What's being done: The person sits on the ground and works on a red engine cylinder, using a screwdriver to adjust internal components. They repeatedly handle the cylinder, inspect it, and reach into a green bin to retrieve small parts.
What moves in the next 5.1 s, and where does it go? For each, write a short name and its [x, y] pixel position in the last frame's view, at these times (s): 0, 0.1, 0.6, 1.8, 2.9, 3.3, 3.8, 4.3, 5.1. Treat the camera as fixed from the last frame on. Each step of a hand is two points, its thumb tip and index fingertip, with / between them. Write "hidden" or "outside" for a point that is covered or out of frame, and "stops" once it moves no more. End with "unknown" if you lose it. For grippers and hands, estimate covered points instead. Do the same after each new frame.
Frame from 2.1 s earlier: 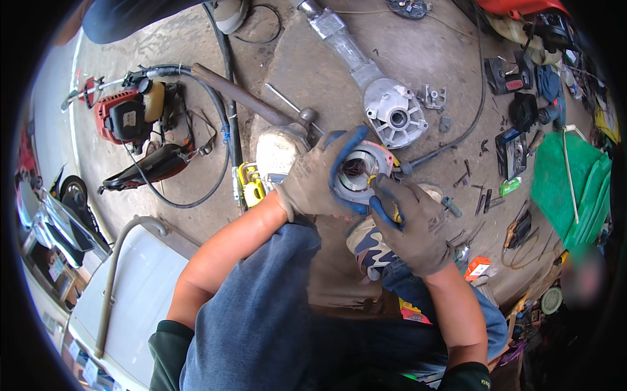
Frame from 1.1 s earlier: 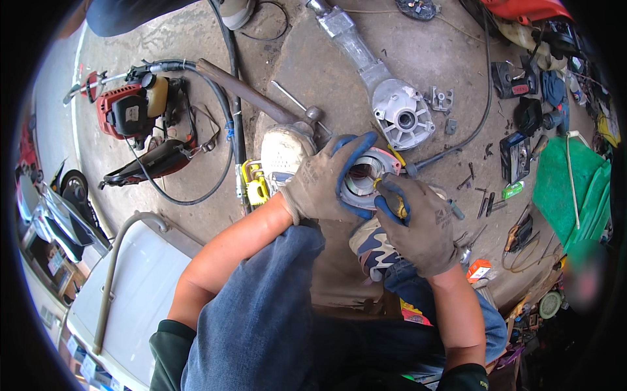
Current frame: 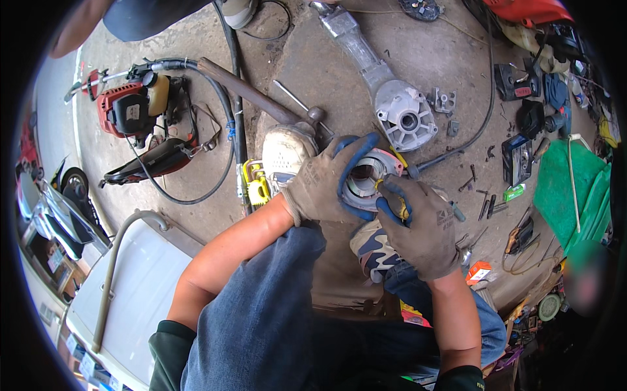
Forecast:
black and yellow screwdriver: [388, 193] [389, 193] [387, 198] [388, 193] [390, 195] [398, 207] [502, 201] [473, 173] [476, 172]
left hand: [367, 212]/[370, 133] [367, 212]/[371, 133] [364, 214]/[370, 133] [358, 219]/[369, 132] [360, 221]/[369, 133] [360, 216]/[367, 132] [361, 216]/[368, 134] [364, 210]/[359, 127] [316, 131]/[363, 150]
right hand: [384, 207]/[392, 179] [384, 208]/[392, 180] [382, 213]/[388, 183] [382, 206]/[395, 179] [384, 207]/[397, 180] [398, 215]/[410, 188] [499, 196]/[504, 184] [459, 192]/[463, 179] [387, 228]/[423, 163]

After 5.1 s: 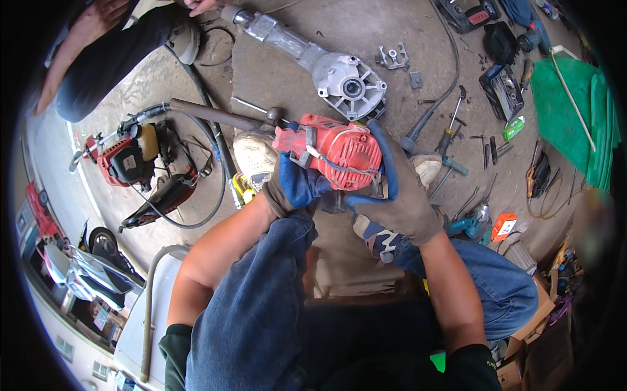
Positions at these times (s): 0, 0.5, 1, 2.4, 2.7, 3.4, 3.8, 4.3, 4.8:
red engine cylinder housing: [338, 153] [416, 150] [436, 172] [356, 163] [353, 167] [348, 161] [350, 169] stops
green plastic parts bin: [576, 115] [576, 115] [576, 115] [576, 115] [576, 115] [576, 115] [584, 122] [589, 131] [570, 117]
left hand: [280, 130]/[332, 133] [348, 151]/[358, 160] [330, 138]/[338, 118] [336, 182]/[342, 122] [324, 183]/[348, 129] [337, 153]/[342, 127] [298, 154]/[305, 118] [579, 120]/[572, 74] [569, 81]/[574, 57]
right hand: [358, 199]/[379, 123] [428, 182]/[461, 116] [451, 201]/[448, 140] [521, 267]/[545, 236] [524, 246]/[532, 222] [562, 235]/[571, 210] [595, 168]/[607, 169] [567, 187]/[577, 184] [549, 185]/[560, 179]

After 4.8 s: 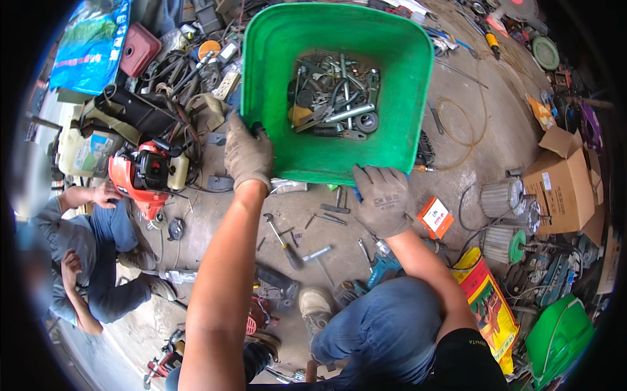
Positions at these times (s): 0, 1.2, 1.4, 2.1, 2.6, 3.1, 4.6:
green plastic parts bin: [335, 95] [311, 100] [327, 107] [347, 96] [351, 96] [353, 94] [349, 103]
long chrome socket wrench: [350, 113] [350, 113] [350, 113] [350, 113] [354, 79] [367, 80] [357, 117]
left hand: [253, 128]/[233, 112] [246, 143]/[227, 131] [254, 148]/[236, 137] [261, 143]/[244, 128] [263, 140]/[247, 130] [268, 143]/[252, 128] [259, 139]/[246, 127]
right hand: [350, 189]/[354, 167] [347, 204]/[347, 176] [351, 203]/[352, 179] [295, 131]/[293, 95] [328, 125]/[330, 112] [340, 128]/[332, 106] [358, 73]/[383, 76]

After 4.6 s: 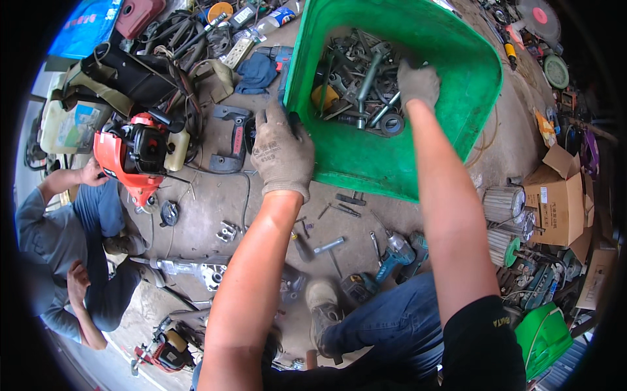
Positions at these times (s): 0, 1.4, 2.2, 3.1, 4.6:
green plastic parts bin: [387, 93] [375, 94] [366, 103] [388, 80] [388, 53]
long chrome socket wrench: [386, 108] [350, 75] stops
left hand: [293, 120]/[278, 104] [282, 127]/[268, 112] [272, 135]/[257, 122] [405, 94]/[395, 80] [383, 82]/[358, 63]
right hand: [399, 63]/[420, 71] [362, 95]/[388, 107] [295, 98]/[303, 95] [441, 62]/[443, 64] [503, 237]/[504, 239]

